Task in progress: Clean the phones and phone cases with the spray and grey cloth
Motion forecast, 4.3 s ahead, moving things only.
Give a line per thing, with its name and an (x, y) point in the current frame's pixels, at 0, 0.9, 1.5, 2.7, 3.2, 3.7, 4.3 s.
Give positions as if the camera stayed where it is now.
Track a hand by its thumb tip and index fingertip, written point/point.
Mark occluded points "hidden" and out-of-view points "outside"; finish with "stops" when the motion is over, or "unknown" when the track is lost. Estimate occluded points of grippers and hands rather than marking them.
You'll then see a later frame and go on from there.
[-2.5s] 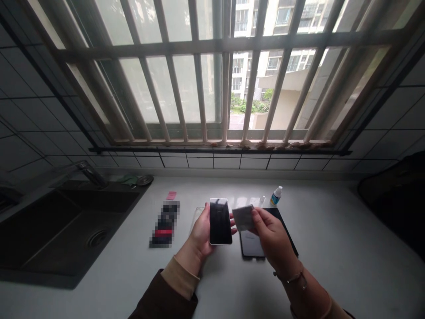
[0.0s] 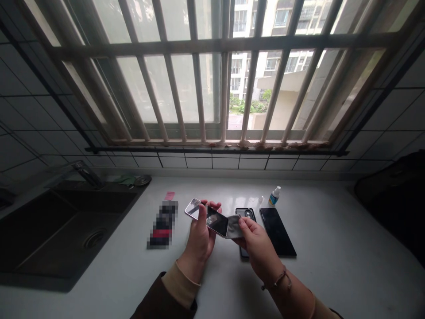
white-edged smartphone: (208, 218) (231, 242) (226, 236) (222, 227) (221, 224) (210, 219) (199, 226)
grey cleaning cloth: (234, 227) (238, 216) (224, 233) (232, 233) (229, 233) (226, 244) (229, 238)
left hand: (202, 204)/(205, 202) (224, 211)/(246, 224) (225, 211)/(236, 225) (223, 210)/(224, 215) (223, 213)/(221, 214) (223, 218)/(216, 212) (205, 229)/(192, 225)
right hand: (238, 218)/(232, 220) (243, 221)/(235, 215) (230, 243)/(217, 239) (236, 221)/(230, 228) (235, 221)/(228, 218) (234, 229)/(223, 229) (236, 227)/(228, 234)

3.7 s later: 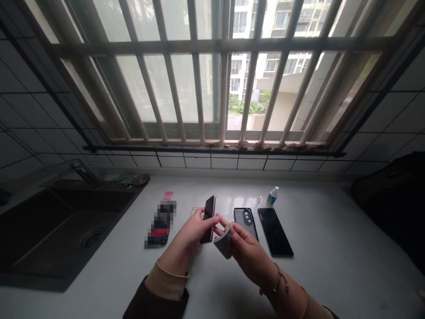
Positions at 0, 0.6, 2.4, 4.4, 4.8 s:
white-edged smartphone: (209, 219) (197, 225) (205, 224) stops
grey cleaning cloth: (224, 243) (226, 237) (251, 215) (255, 209) (239, 211)
black-rimmed translucent phone case: (245, 226) (245, 226) (245, 226) (240, 232) (242, 243)
left hand: (221, 217)/(214, 212) (203, 228)/(190, 225) (216, 219)/(199, 207) (229, 213)/(250, 223) (237, 219)/(255, 227)
right hand: (232, 229)/(221, 229) (234, 226)/(226, 233) (257, 206)/(250, 210) (263, 204)/(255, 207) (243, 217)/(235, 209)

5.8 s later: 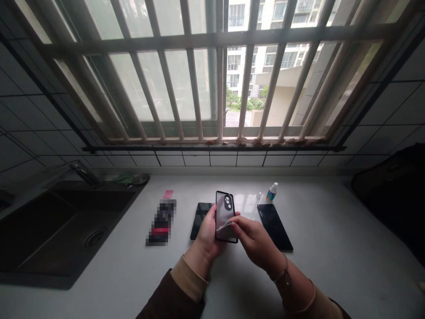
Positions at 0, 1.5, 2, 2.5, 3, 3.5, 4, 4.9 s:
grey cleaning cloth: (225, 226) (227, 226) (244, 206) (227, 227) (239, 220) (240, 216) (250, 209) (219, 241)
black-rimmed translucent phone case: (226, 216) (224, 215) (238, 227) (221, 212) (228, 219) (230, 221) (231, 229) (215, 220)
left hand: (218, 204)/(234, 207) (217, 203)/(233, 206) (235, 212)/(242, 207) (215, 201)/(222, 200) (230, 208)/(229, 203) (217, 202)/(225, 199) (218, 204)/(235, 205) (203, 200)/(221, 201)
right hand: (232, 224)/(224, 227) (234, 226)/(228, 230) (250, 209)/(245, 205) (234, 229)/(227, 233) (245, 210)/(238, 216) (247, 206)/(241, 206) (257, 204)/(250, 204) (226, 244)/(217, 244)

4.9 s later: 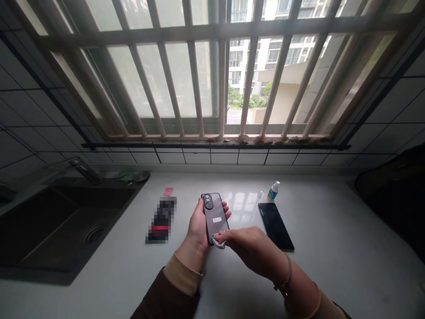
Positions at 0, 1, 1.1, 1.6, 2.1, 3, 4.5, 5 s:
grey cleaning cloth: (218, 240) (212, 253) (212, 257) (237, 216) (216, 276) (236, 232) (272, 225) (265, 222)
black-rimmed translucent phone case: (215, 218) (216, 220) (214, 219) (210, 215) (207, 215) (236, 222) (228, 219) (228, 219)
left hand: (203, 198)/(221, 200) (203, 198)/(220, 200) (202, 197)/(219, 198) (196, 197)/(213, 195) (191, 195)/(204, 196) (230, 219)/(227, 211) (251, 219)/(254, 220) (255, 221)/(259, 221)
right hand: (227, 243)/(217, 243) (219, 259)/(210, 261) (220, 261)/(210, 263) (244, 216)/(236, 212) (221, 262)/(209, 268) (239, 219)/(237, 227) (274, 213)/(274, 222) (268, 212)/(267, 220)

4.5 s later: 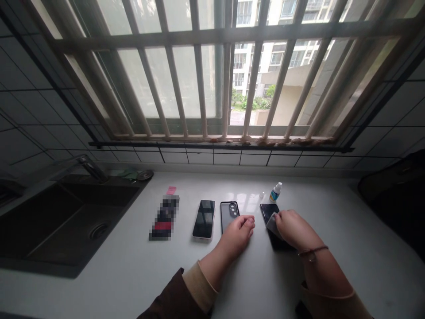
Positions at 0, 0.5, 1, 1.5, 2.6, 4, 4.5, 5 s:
grey cleaning cloth: (274, 225) (267, 223) (261, 212) (241, 224) (242, 205) (229, 236) (258, 200) (230, 228)
large black smartphone: (276, 227) (270, 227) (262, 213) (240, 225) (245, 240) (227, 221) (240, 231) (231, 222)
left hand: (253, 218)/(256, 220) (257, 220)/(261, 221) (237, 209)/(245, 208) (226, 204)/(247, 206) (238, 212)/(259, 221) (215, 204)/(234, 207) (229, 206)/(249, 215) (219, 204)/(240, 209)
right hand: (276, 213)/(276, 222) (270, 213)/(269, 221) (264, 202)/(257, 209) (243, 212)/(241, 220) (250, 209)/(244, 205) (233, 245)/(222, 247) (263, 204)/(255, 197) (241, 231)/(227, 231)

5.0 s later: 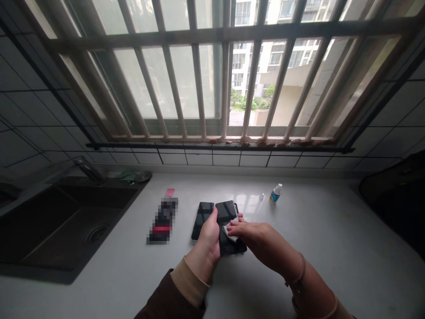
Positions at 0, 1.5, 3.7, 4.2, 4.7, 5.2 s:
grey cleaning cloth: (230, 232) (235, 224) (227, 251) (254, 224) (273, 224) (265, 214)
large black smartphone: (230, 227) (207, 212) (227, 225) (218, 222) (232, 232) (231, 233)
left hand: (219, 206)/(240, 211) (188, 200)/(206, 193) (224, 209)/(230, 213) (204, 200)/(224, 203) (219, 206)/(239, 214) (219, 205)/(239, 212)
right hand: (240, 235)/(227, 235) (240, 225)/(231, 219) (239, 251)/(224, 249) (261, 221)/(253, 219) (272, 215)/(271, 222) (265, 208)/(262, 209)

